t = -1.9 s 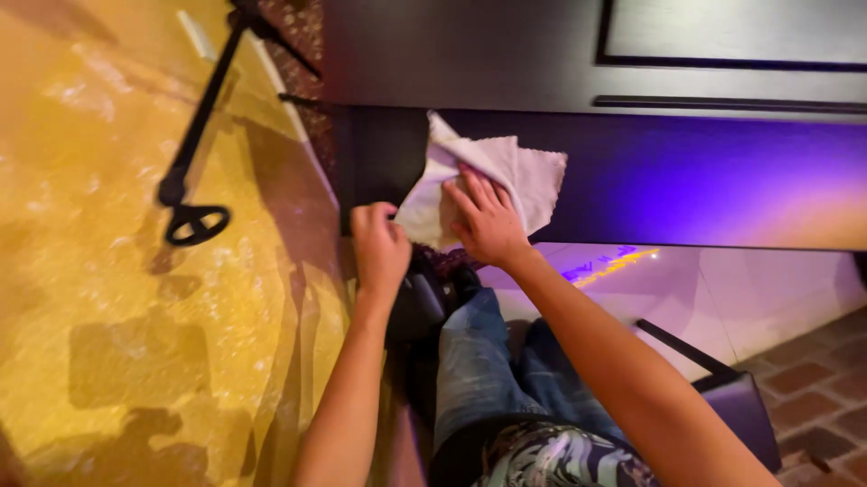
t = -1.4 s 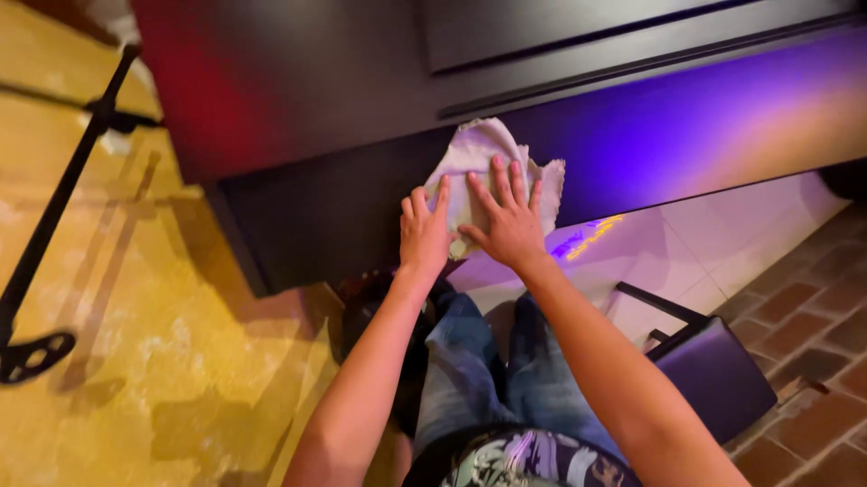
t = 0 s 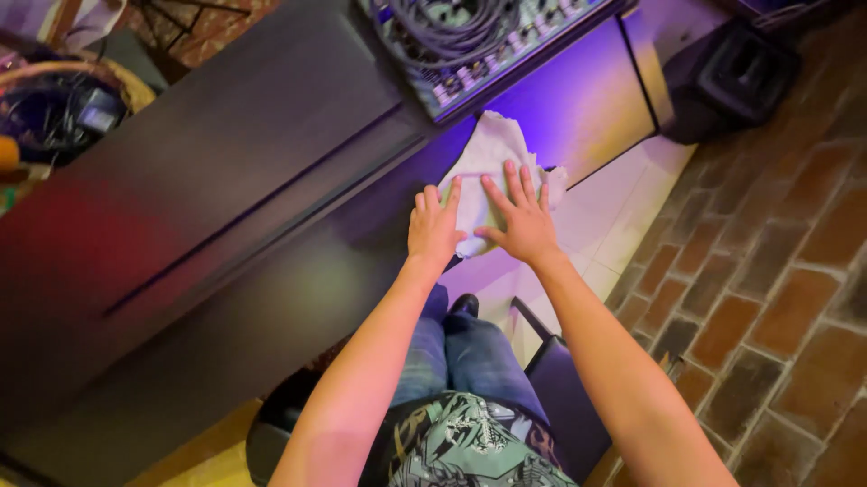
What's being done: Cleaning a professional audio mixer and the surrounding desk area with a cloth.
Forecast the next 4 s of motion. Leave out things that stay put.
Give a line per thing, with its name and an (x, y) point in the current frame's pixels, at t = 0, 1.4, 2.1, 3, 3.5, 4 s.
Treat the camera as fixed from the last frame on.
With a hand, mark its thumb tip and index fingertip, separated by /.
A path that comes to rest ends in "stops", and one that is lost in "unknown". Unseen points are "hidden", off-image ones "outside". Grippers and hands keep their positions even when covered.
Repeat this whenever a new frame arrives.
white cleaning cloth: (490, 179) (621, 93) (613, 91) (353, 248) (356, 202) (319, 234)
left hand: (463, 237)/(457, 177) (583, 125)/(575, 101) (541, 154)/(522, 128) (355, 262)/(336, 252) (373, 217)/(317, 193) (304, 261)/(274, 228)
right hand: (476, 237)/(484, 179) (641, 93)/(646, 55) (591, 112)/(597, 68) (363, 240)/(347, 224) (380, 182)/(363, 176) (370, 174)/(362, 167)

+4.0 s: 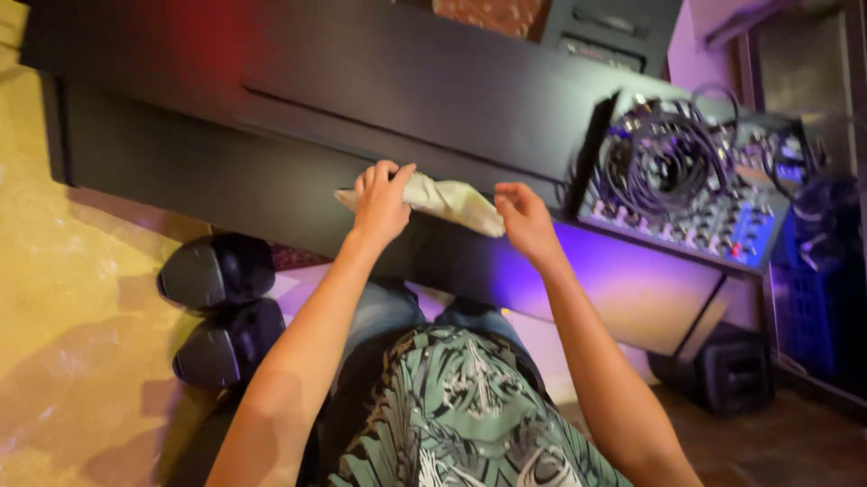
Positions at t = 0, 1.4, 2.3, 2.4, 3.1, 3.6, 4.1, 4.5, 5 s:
white cleaning cloth: (431, 199) (408, 173) (287, 142) (312, 153) (245, 134) (406, 147) (373, 91) (488, 83) (330, 95)
left hand: (402, 202)/(412, 166) (298, 150)/(297, 125) (242, 152)/(236, 123) (241, 152)/(235, 126) (199, 129)/(198, 107) (293, 98)/(292, 80) (304, 50)/(305, 38) (299, 38)/(295, 19) (291, 32)/(293, 16)
right hand: (499, 200)/(497, 190) (416, 182)/(413, 163) (279, 143)/(279, 124) (296, 149)/(304, 131) (242, 127)/(231, 110) (403, 120)/(405, 110) (367, 101)/(378, 59) (474, 84)/(487, 48) (322, 103)/(311, 72)

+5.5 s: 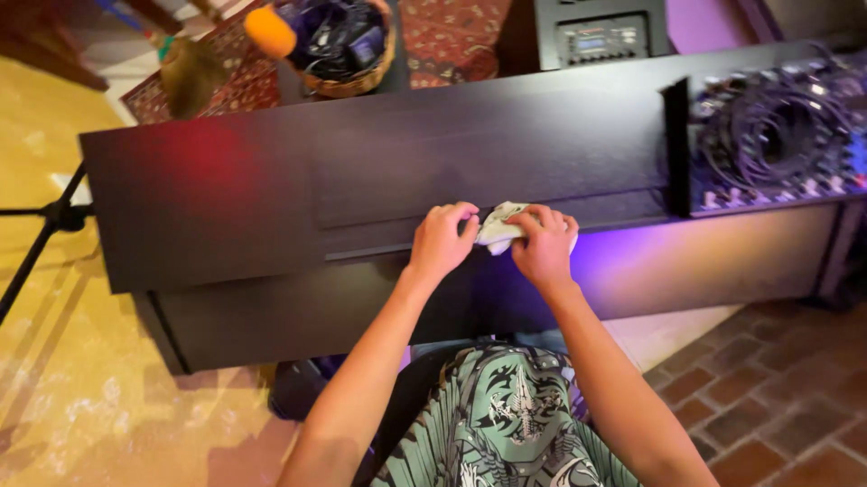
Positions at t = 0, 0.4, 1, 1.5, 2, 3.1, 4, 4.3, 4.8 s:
white cleaning cloth: (509, 227) (571, 221) (600, 234) stops
audio mixer with coiled black cable: (778, 138) (778, 138) (778, 138) (778, 138) (747, 133) (736, 145) (750, 105) (636, 136) (359, 197)
left hand: (476, 219)/(474, 213) (534, 233)/(540, 215) (676, 210)/(689, 194) (691, 181)/(662, 164) (689, 161)/(658, 163) (744, 147)/(670, 155) (734, 122)/(681, 128) (591, 162)/(546, 161) (248, 242)/(233, 240)
right hand: (522, 238)/(510, 223) (599, 244)/(603, 209) (769, 222)/(769, 208) (856, 230)/outside outside (854, 113)/(844, 138) outside (760, 96)/(741, 122) (434, 159)/(444, 180)

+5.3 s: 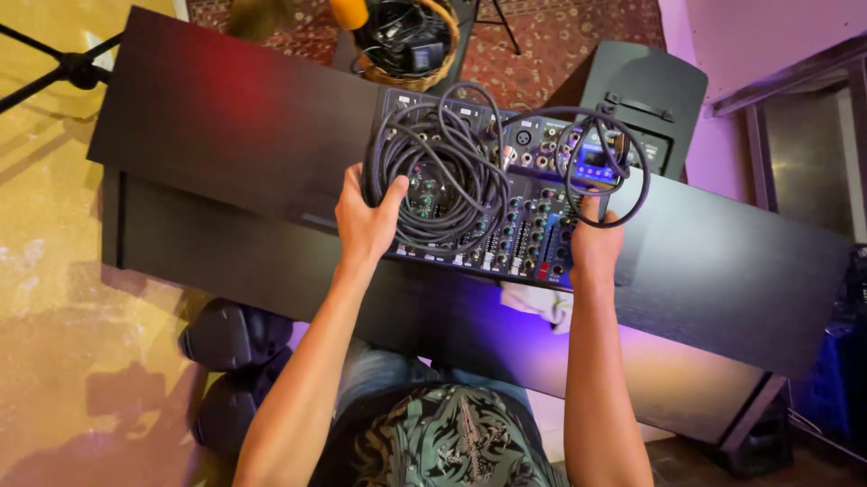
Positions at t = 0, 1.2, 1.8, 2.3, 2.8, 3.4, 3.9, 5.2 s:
white cleaning cloth: (539, 304) (539, 304) (539, 304) (539, 304) (539, 304) (539, 304) (539, 304) (742, 336)
audio mixer with coiled black cable: (493, 187) (433, 176) (443, 184) (441, 187) (442, 176) (445, 179) (446, 176) (335, 128)
left hand: (401, 179)/(376, 169) (345, 149)/(325, 140) (355, 152)/(334, 140) (355, 149)/(334, 140) (358, 141)/(337, 133) (358, 144)/(336, 133) (361, 151)/(306, 114) (768, 360)/(753, 325)
right hand: (593, 191)/(582, 215) (525, 182)/(526, 205) (529, 201)/(537, 202) (526, 201)/(538, 200) (522, 192)/(528, 196) (522, 193)/(526, 191) (525, 206)/(534, 185) (857, 375)/(860, 361)

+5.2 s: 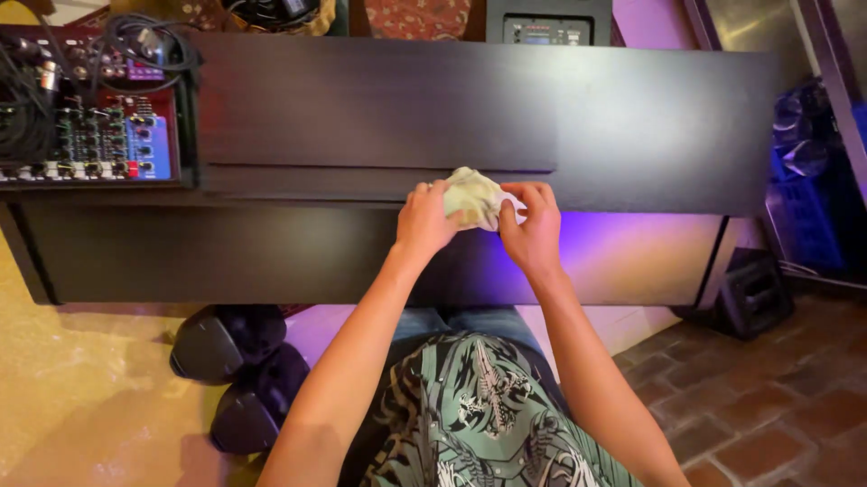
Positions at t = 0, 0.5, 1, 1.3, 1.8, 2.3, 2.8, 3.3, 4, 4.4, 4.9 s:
white cleaning cloth: (474, 200) (494, 234) (548, 200) (626, 200) (683, 140) (665, 121) (703, 92) (736, 125) (625, 196) (612, 201) (629, 154)
left hand: (462, 213)/(446, 184) (495, 218)/(495, 209) (515, 183)/(514, 172) (580, 162)/(572, 155) (640, 154)/(635, 127) (643, 136)/(631, 98) (682, 100)/(671, 60) (728, 144)/(722, 105) (604, 223)/(599, 185) (599, 229)/(591, 186) (614, 194)/(607, 131)
right hand: (507, 201)/(505, 187) (486, 229)/(498, 187) (549, 214)/(561, 206) (657, 198)/(661, 180) (688, 145)/(718, 111) (653, 127)/(675, 90) (691, 93)/(715, 52) (734, 140)/(765, 107) (610, 214)/(639, 181) (598, 216)/(627, 183) (608, 163)/(635, 124)

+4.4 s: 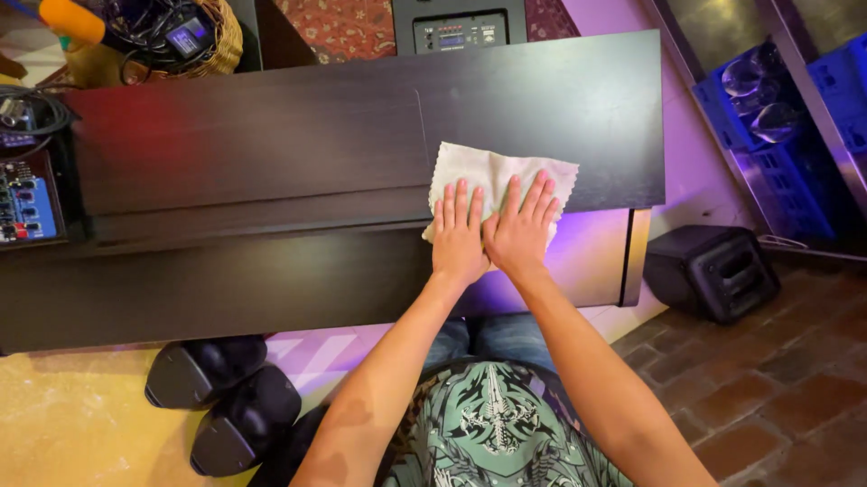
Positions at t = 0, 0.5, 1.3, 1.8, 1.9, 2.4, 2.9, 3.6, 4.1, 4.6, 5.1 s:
white cleaning cloth: (497, 200) (506, 152) (500, 85) (563, 118) (572, 130) (559, 143) (473, 173) stops
left hand: (493, 230)/(476, 187) (505, 192)/(485, 128) (510, 118)/(472, 53) (569, 155)/(562, 98) (577, 159)/(580, 121) (470, 171)/(475, 153) (358, 205)/(349, 182) (176, 197)/(143, 173) (186, 186)/(146, 149) (180, 168)/(141, 118) (193, 127)/(155, 84)
right hand: (493, 216)/(519, 179) (495, 161)/(519, 116) (489, 79)/(492, 36) (544, 98)/(556, 60) (561, 110)/(564, 78) (567, 112)/(572, 80) (457, 153)/(451, 131) (353, 173)/(369, 133) (272, 171)/(279, 120) (224, 150)/(238, 97) (222, 120)/(237, 74)

